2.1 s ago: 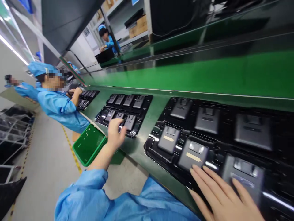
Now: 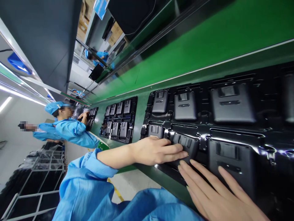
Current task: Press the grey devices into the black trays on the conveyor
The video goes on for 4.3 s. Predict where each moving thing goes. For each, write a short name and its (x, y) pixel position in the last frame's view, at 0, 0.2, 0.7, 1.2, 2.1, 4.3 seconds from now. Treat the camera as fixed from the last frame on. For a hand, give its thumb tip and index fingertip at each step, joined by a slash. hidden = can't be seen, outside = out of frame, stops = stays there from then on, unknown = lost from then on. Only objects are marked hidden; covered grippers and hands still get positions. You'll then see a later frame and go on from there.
left hand: (169, 155)/(182, 154) (171, 158)/(183, 155) (173, 162)/(185, 163) (189, 157)/(182, 155) (180, 157)/(182, 158) (126, 144)/(126, 144)
right hand: (203, 196)/(180, 170) (202, 196)/(180, 170) (206, 199)/(179, 174) (209, 201)/(182, 178) (209, 202)/(184, 181) (154, 176)/(146, 152)

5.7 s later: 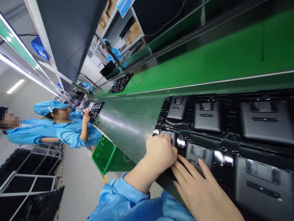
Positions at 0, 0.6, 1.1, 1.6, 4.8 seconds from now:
left hand: (169, 146)/(168, 145) (157, 142)/(158, 147) (169, 146)/(168, 145) (166, 145)/(166, 145) (146, 139)/(147, 127)
right hand: (181, 182)/(167, 163) (182, 181)/(168, 162) (182, 184)/(168, 168) (182, 182)/(167, 163) (178, 126)/(179, 115)

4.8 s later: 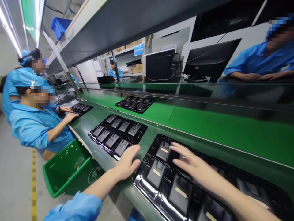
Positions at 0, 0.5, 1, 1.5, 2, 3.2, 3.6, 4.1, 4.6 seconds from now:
left hand: (138, 159)/(140, 147) (207, 186)/(210, 173) (268, 204)/(266, 204) (270, 205)/(262, 204) (277, 209)/(266, 204) (281, 214)/(264, 205) (274, 208)/(252, 199) outside/(263, 192) (217, 181)/(209, 175)

